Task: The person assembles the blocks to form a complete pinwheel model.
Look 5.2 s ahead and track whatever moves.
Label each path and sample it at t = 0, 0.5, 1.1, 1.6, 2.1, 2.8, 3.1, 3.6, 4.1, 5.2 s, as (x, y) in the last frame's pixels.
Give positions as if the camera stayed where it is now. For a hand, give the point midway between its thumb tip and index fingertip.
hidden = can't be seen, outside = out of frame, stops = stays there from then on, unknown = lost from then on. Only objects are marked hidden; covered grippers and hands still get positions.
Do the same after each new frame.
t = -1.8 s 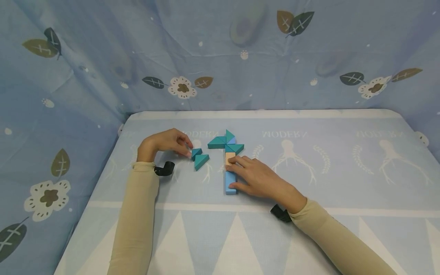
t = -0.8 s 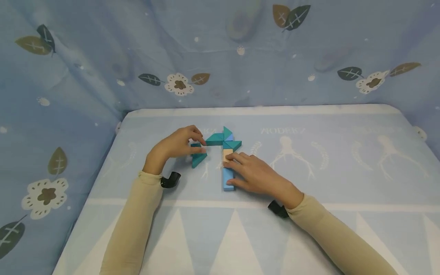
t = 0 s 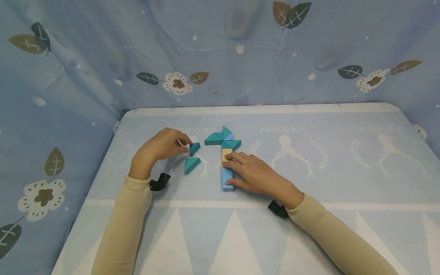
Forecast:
small dark blue triangular block: (194, 148) (194, 148) (198, 149) (205, 152) (207, 151) (209, 149) (211, 148) (214, 147) stops
left hand: (187, 149) (189, 151) (193, 152) (200, 154) (204, 153) (204, 152) (206, 152) (209, 152) stops

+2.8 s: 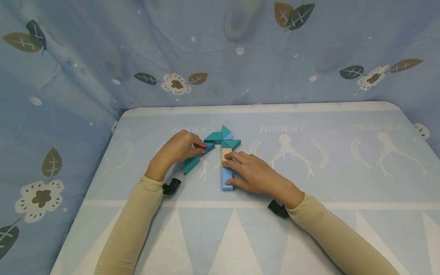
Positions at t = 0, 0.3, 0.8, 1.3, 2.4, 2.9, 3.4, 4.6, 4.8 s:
left hand: (203, 151) (206, 150) (209, 151) (210, 150) (212, 150) (212, 149) (206, 143) stops

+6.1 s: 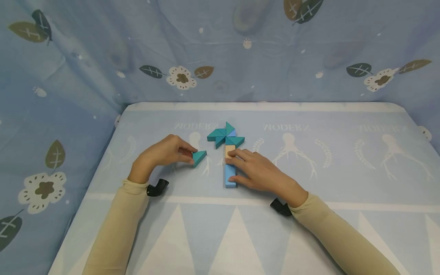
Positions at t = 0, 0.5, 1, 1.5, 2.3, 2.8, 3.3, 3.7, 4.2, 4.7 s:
teal triangular block: (198, 157) (205, 155) (206, 156) (211, 154) (217, 153) (217, 152) (218, 153) (220, 152) stops
left hand: (193, 158) (200, 157) (200, 159) (206, 157) (213, 156) (210, 155) (211, 160) (212, 160) (216, 160) (218, 159)

